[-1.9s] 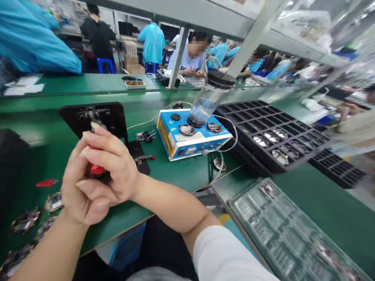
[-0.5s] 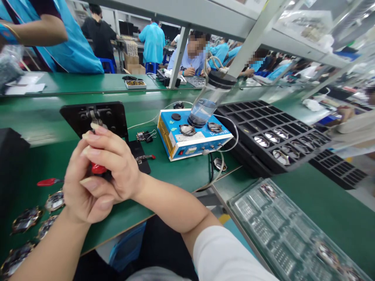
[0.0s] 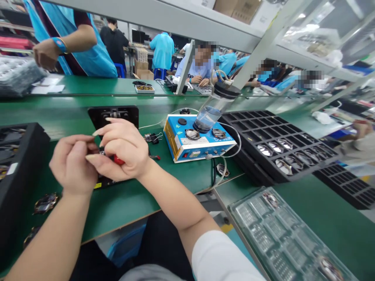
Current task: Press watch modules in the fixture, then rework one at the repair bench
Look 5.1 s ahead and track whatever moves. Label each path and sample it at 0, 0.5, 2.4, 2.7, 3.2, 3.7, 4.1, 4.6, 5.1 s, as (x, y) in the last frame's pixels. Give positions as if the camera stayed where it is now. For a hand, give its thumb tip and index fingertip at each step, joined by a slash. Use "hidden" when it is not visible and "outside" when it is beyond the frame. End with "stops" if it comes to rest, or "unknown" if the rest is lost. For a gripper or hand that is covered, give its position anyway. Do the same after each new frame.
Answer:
red-handled toggle press lever: (117, 158) (136, 126) hidden hidden hidden (111, 89) stops
round metal watch module: hidden (125, 153) (248, 192) (273, 205) (258, 208) stops
round metal watch module: (272, 201) (272, 201) hidden hidden (270, 201) (254, 200) (138, 166) (127, 159) (122, 161)
left hand: (85, 143)/(91, 138) (117, 167)/(117, 156) unknown
right hand: (89, 155)/(101, 156) (90, 102)/(108, 136) (241, 189)/(241, 184) (269, 206)/(271, 206) (259, 195)/(264, 194) (247, 196)/(240, 189) (141, 168)/(139, 164) (138, 160)/(130, 159) (138, 169)/(123, 160)

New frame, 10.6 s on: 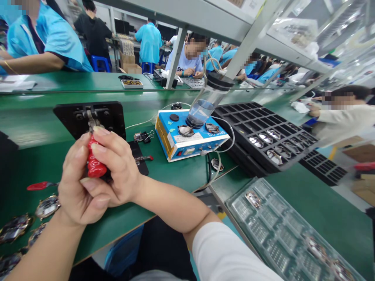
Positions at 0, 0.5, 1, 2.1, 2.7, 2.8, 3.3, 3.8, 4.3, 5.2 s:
right hand: (72, 181)/(79, 148) (72, 185)/(79, 148) (73, 187)/(80, 149) (72, 186)/(79, 151) (72, 191)/(82, 153) (71, 190)/(81, 153) (70, 183)/(78, 150) (72, 189)/(79, 152) stops

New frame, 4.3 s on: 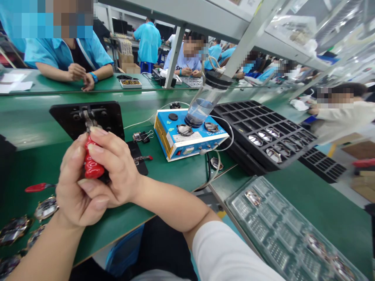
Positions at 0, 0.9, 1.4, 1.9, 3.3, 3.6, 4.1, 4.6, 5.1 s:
right hand: (72, 192)/(79, 153) (70, 191)/(79, 154) (70, 191)/(79, 154) (70, 192)/(80, 156) (89, 182)/(93, 145) (87, 185)/(92, 145) (80, 180)/(84, 149) (78, 183)/(81, 149) (70, 184)/(76, 150)

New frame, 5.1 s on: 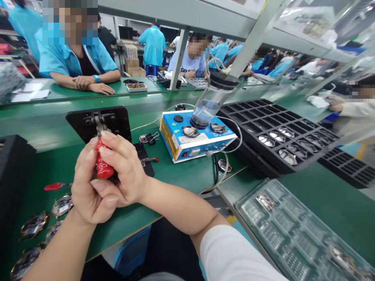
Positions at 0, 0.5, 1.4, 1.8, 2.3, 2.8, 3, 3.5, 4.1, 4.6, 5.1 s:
right hand: (82, 184)/(88, 152) (87, 183)/(88, 153) (83, 185)/(87, 152) (88, 182)/(89, 153) (87, 185)/(91, 152) (98, 187)/(95, 152) (98, 187)/(95, 152) (86, 185)/(88, 152) (86, 186)/(90, 152) (84, 186)/(88, 153) (82, 188)/(87, 153)

